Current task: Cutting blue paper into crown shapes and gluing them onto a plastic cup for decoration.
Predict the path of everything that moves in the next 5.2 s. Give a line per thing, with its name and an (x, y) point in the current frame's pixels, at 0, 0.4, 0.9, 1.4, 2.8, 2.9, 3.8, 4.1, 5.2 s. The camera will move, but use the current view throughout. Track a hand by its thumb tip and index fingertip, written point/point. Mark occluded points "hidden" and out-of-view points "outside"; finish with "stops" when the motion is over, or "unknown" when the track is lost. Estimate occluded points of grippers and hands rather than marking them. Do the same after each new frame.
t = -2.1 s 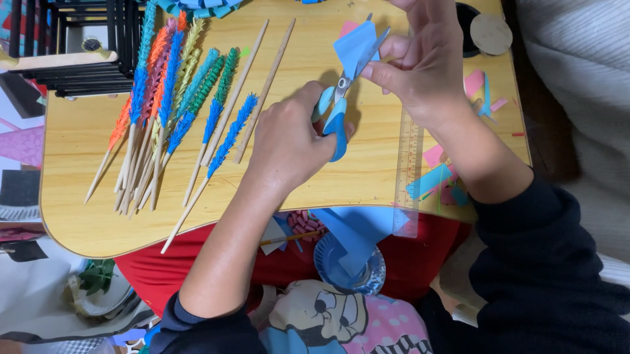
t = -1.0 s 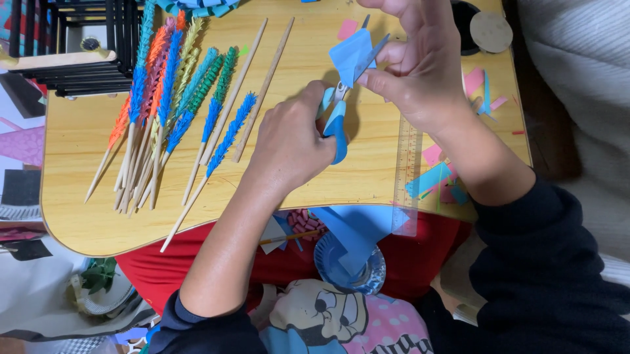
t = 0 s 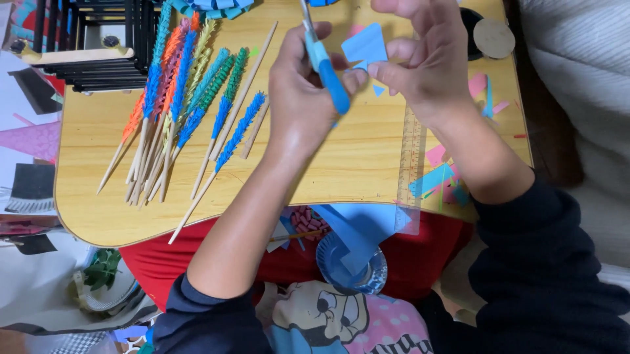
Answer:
blue-handled scissors: (317, 51) (330, 57) (304, 50) (332, 81) (342, 83) (342, 83) (343, 115) (326, 79) (314, 48)
small light blue paper crown piece: (365, 46) (367, 52) (359, 65) (391, 19) (371, 40) (371, 39) (394, 14) (387, 25) (355, 67)
left hand: (364, 75)/(333, 33) (351, 89)/(347, 34) (342, 67)/(325, 31) (361, 124)/(320, 107) (370, 123)/(330, 115) (370, 123)/(329, 116) (335, 151)/(307, 133) (336, 122)/(322, 88) (341, 76)/(327, 43)
right hand: (367, 66)/(400, 9) (367, 73)/(395, 8) (357, 87)/(363, 72) (388, 44)/(397, 18) (373, 59)/(380, 39) (373, 58)/(380, 40) (406, 25)/(404, 9) (390, 41)/(396, 25) (358, 81)/(359, 24)

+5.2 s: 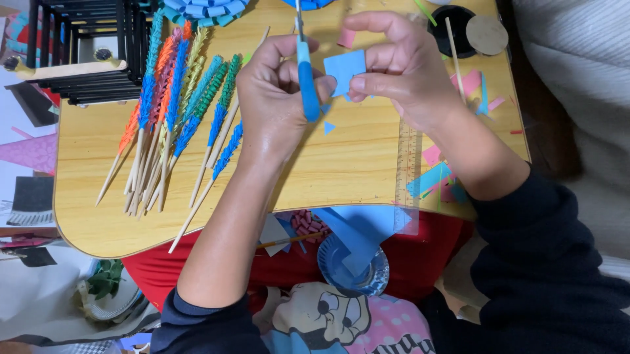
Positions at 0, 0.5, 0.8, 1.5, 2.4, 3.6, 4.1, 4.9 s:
blue-handled scissors: (303, 55) (298, 55) (308, 60) (294, 56) (287, 52) (340, 86) stops
small light blue paper crown piece: (345, 72) (340, 64) (345, 76) (345, 78) (336, 60) (370, 29) stops
left hand: (332, 81)/(316, 49) (328, 77)/(310, 47) (336, 83)/(319, 54) (333, 76)/(310, 54) (320, 69)/(297, 46) (327, 126)/(343, 91) (327, 124)/(336, 109) (320, 126)/(338, 105)
right hand: (349, 85)/(347, 28) (340, 84)/(340, 34) (344, 77)/(337, 55) (342, 79)/(337, 59) (337, 84)/(346, 20) (368, 49)/outside (368, 51)/outside (368, 50)/outside

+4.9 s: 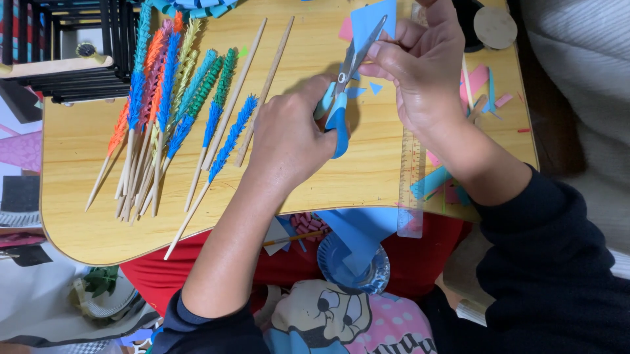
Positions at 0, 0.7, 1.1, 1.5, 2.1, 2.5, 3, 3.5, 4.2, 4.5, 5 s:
small light blue paper crown piece: (373, 27) (371, 27) (370, 28) (372, 27) (374, 27) (374, 27) (363, 36) (362, 37) (366, 45) (369, 50) (386, 15)
left hand: (320, 127)/(340, 104) (317, 124)/(338, 94) (316, 121)/(335, 101) (313, 125)/(335, 110) (313, 124)/(332, 117) (313, 124)/(325, 122) (319, 117)/(332, 111) (315, 119)/(335, 105) (315, 131)/(331, 134) (314, 132)/(333, 133) (337, 131)/(358, 97)
right hand: (371, 46)/outside (371, 48)/outside (371, 49)/outside (372, 49)/outside (374, 50)/outside (378, 50)/outside (360, 59)/(371, 11) (360, 59)/(373, 11) (375, 44)/(383, 9) (378, 49)/(381, 12) (399, 22)/outside

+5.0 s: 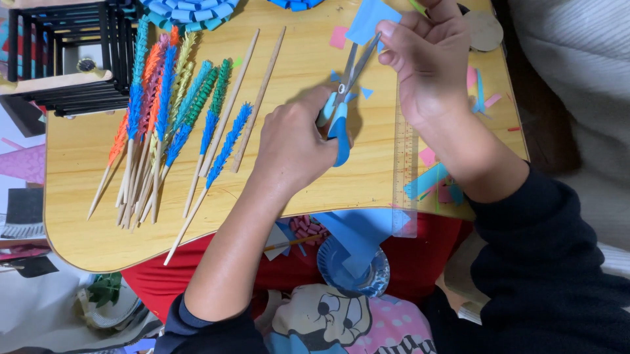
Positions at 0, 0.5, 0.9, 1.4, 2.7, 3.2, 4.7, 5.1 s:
small light blue paper crown piece: (372, 23) (358, 36) (357, 37) (355, 38) (357, 37) (351, 48) (347, 52) (347, 52)
left hand: (329, 135)/(348, 101) (344, 126)/(344, 95) (343, 129)/(343, 95) (337, 125)/(342, 93) (331, 129)/(339, 119) (331, 126)/(329, 119) stops
right hand: (384, 28)/outside (369, 42)/(390, 7) (366, 45)/(388, 8) (364, 45)/(388, 10) (366, 45)/(390, 10) (358, 53)/(378, 17) (354, 59)/(373, 27) (355, 58)/(372, 28)

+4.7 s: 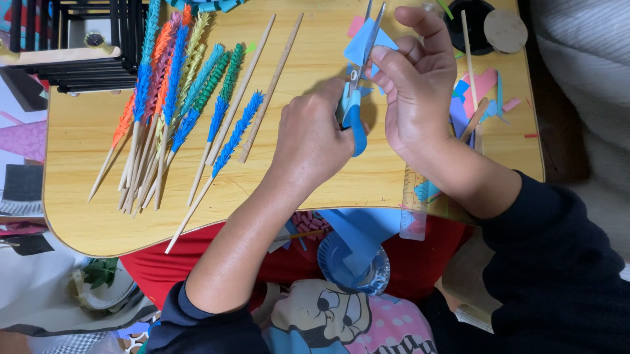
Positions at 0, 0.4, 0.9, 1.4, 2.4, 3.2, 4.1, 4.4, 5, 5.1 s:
blue-handled scissors: (353, 83) (354, 82) (352, 82) (352, 83) (341, 82) (346, 83) (346, 84) (345, 104) (351, 109) (353, 110)
small light blue paper crown piece: (370, 44) (370, 44) (366, 48) (366, 46) (380, 41) (369, 53) (368, 53) (405, 17) (388, 31) (388, 30)
left hand: (344, 122)/(351, 113) (344, 121)/(351, 112) (350, 124)/(341, 117) (358, 120)/(353, 111) (316, 128)/(324, 94) (320, 120)/(340, 80) (324, 121)/(327, 117) (351, 140)/(315, 106) (325, 131)/(326, 132) (342, 136)/(337, 141)
right hand: (377, 53)/(401, 19) (379, 51)/(400, 21) (372, 55)/(395, 20) (373, 50)/(395, 18) (387, 45)/(414, 24) (373, 60)/(387, 25) (370, 62)/(396, 39) (409, 17)/(423, 31) (395, 31)/(418, 21) (393, 31)/(405, 16)

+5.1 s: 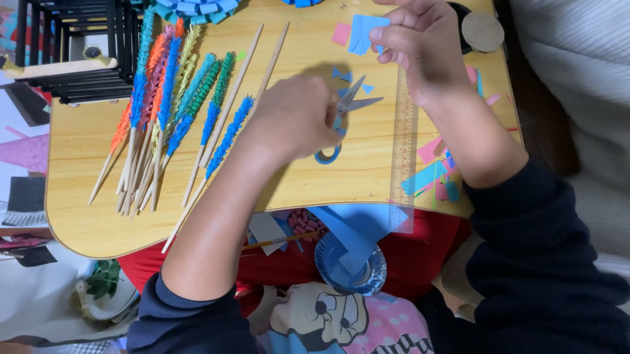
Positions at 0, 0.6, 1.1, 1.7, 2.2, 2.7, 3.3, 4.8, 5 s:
blue-handled scissors: (339, 112) (339, 112) (339, 112) (339, 112) (339, 110) (325, 92) (334, 88) (335, 79) (335, 80)
small light blue paper crown piece: (367, 33) (359, 35) (355, 36) (358, 35) (375, 13) (381, 10) (376, 13) (345, 49) (345, 51)
left hand: (330, 135)/(325, 139) (348, 50)/(343, 66) (337, 46)/(338, 60) (349, 48)/(348, 59) (327, 146)/(314, 128) (313, 128)/(295, 135) (335, 132)/(332, 100) (342, 120)/(329, 109) (341, 120)/(328, 114)
right hand: (372, 34)/(382, 20) (360, 36)/(370, 12) (358, 38)/(359, 20) (364, 38)/(377, 16) (385, 16)/outside (392, 11)/(414, 4) (384, 20)/outside (351, 53)/(369, 22) (352, 55)/(367, 24)

